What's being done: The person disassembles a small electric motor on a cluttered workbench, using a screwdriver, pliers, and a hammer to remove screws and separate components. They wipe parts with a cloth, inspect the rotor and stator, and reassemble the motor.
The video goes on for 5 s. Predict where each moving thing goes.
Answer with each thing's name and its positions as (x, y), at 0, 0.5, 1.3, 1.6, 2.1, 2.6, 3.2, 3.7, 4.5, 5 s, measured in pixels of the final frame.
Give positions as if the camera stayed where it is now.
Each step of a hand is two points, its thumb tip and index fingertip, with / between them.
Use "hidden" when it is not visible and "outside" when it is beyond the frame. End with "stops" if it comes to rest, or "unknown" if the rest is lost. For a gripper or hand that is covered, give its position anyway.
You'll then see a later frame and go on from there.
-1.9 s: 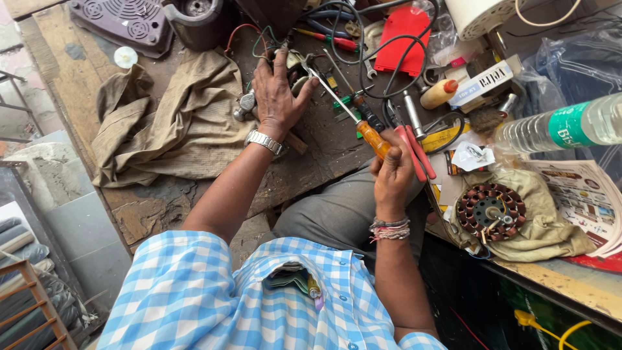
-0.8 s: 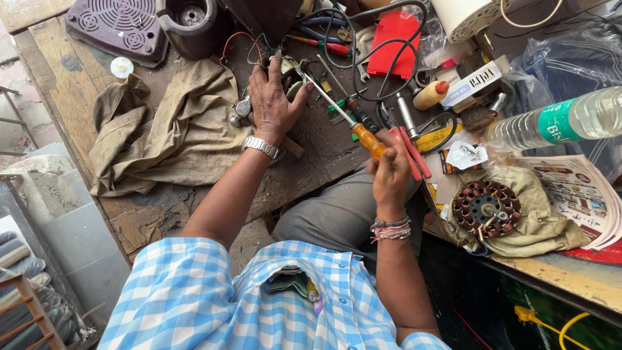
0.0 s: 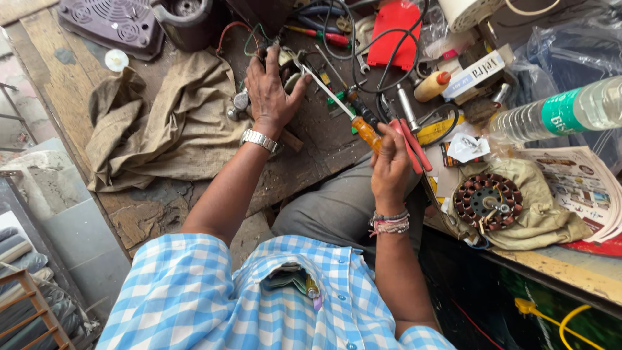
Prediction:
right hand: (383, 138)/(378, 127) (372, 143)/(386, 132) (379, 145)/(401, 123) (378, 149)/(396, 127) (391, 142)/(384, 128) (373, 151)/(390, 137) (389, 138)/(384, 130) (385, 148)/(402, 129) (367, 140)/(378, 125) (369, 144)/(382, 128)

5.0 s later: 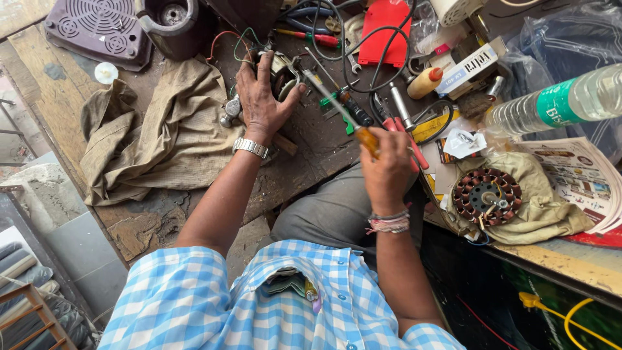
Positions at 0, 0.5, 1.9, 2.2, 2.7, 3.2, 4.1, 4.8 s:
orange-handled screwdriver: (356, 127) (382, 85) stops
long thin motor bolt: hidden hidden hidden hidden hidden hidden (310, 89) (314, 122)
left hand: (304, 86)/(269, 50) (305, 96)/(285, 54) (297, 101)/(278, 62) (296, 100)/(277, 61) (296, 99)/(276, 62) (297, 100)/(277, 61) (297, 98)/(278, 59) (269, 82)/(247, 56)
right hand: (362, 145)/(373, 129) (384, 104)/(390, 89) (320, 98)/(313, 80) (319, 97)/(309, 82) (319, 99)/(310, 81) (328, 98)/(317, 88) (316, 98)/(318, 90) (320, 126)/(323, 120)

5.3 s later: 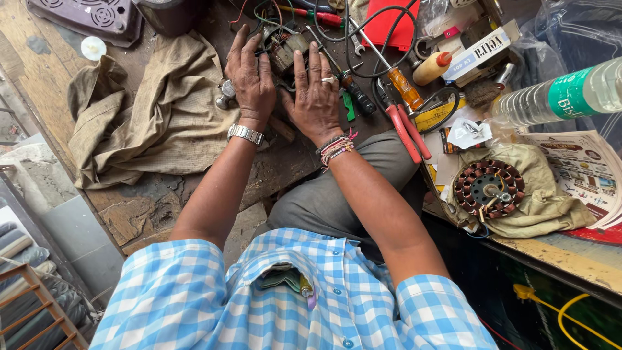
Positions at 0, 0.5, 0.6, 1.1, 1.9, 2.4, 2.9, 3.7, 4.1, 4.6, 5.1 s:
small electric motor with wires: (288, 54) (287, 54) (288, 53) (288, 56) (285, 55) (284, 54) (303, 54) (294, 63) (294, 61) stops
left hand: (264, 56)/(258, 35) (267, 57)/(255, 35) (268, 56)/(255, 35) (269, 57)/(250, 34) (271, 57)/(255, 38) (268, 58)/(236, 32) (295, 83)/(254, 39) (301, 94)/(277, 36) (302, 90)/(271, 39) stops
right hand: (282, 90)/(299, 49) (286, 91)/(299, 53) (286, 87)/(298, 52) (290, 97)/(297, 53) (286, 96)/(294, 54) (291, 98)/(295, 46) (305, 58)/(320, 52) (343, 98)/(348, 84) (326, 111)/(336, 105) (332, 82)/(336, 76) (311, 70)/(311, 59)

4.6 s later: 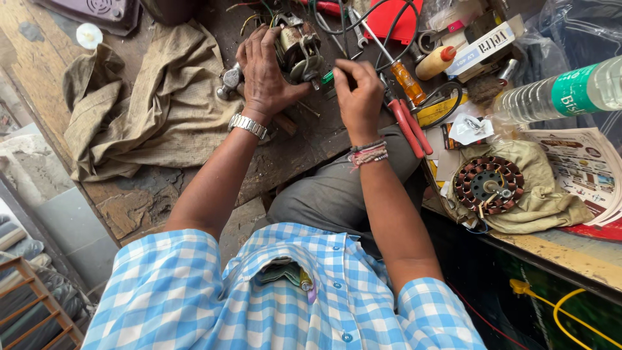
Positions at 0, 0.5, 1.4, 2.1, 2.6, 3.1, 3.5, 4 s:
long thin motor bolt: hidden hidden (333, 92) hidden hidden hidden (354, 64) (367, 66)
right hand: (334, 73)/(338, 66) (312, 60)/(313, 48) (343, 104)/(344, 98) (311, 120)/(316, 112) (296, 112)/(297, 119) (297, 110)/(298, 117) (363, 74)/(364, 70) (368, 74)/(372, 65)

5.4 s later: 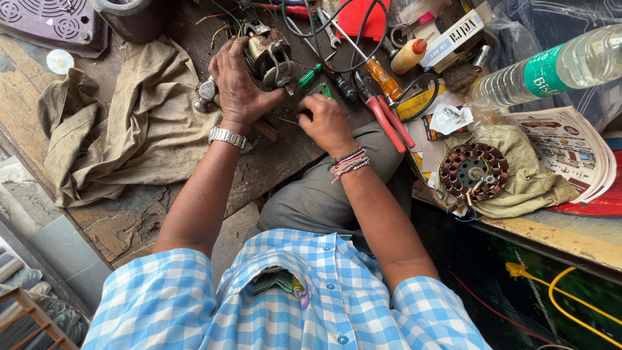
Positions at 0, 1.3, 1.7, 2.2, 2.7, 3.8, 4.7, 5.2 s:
small electric motor with wires: (270, 59) (271, 54) (285, 51) (280, 51) (269, 55) stops
long thin motor bolt: (295, 110) hidden (282, 116) stops
left hand: (281, 87)/(244, 38) (281, 95)/(249, 42) (249, 70)/(227, 43) (272, 68)/(261, 39) (285, 74)/(240, 31) (287, 73)/(239, 31) (276, 63)/(234, 32) (278, 64)/(235, 32)
right hand: (299, 114)/(302, 110) (250, 79)/(299, 26) (271, 68)/(304, 36) (266, 75)/(311, 37) (272, 89)/(294, 44) (305, 30)/(305, 20) (310, 48)/(303, 45) (289, 54)/(292, 61)

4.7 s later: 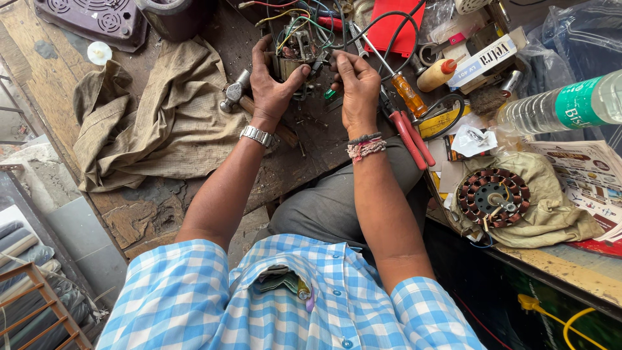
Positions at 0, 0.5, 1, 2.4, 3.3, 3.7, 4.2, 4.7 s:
red-handled pliers: (408, 134) (408, 134) (408, 134) (408, 134) (408, 134) (408, 134) (397, 123) (406, 116)
left hand: (307, 68)/(270, 33) (309, 69)/(272, 34) (307, 68)/(271, 35) (307, 68)/(268, 33) (314, 82)/(280, 34) (312, 77)/(281, 37) (310, 74)/(276, 37) (307, 68)/(284, 40)
right hand: (341, 57)/(335, 54) (321, 60)/(322, 67) (343, 64)/(347, 50) (322, 83)/(327, 57) (304, 86)/(324, 45) (307, 97)/(336, 51) (394, 130)/(397, 108) (400, 117)/(407, 100)

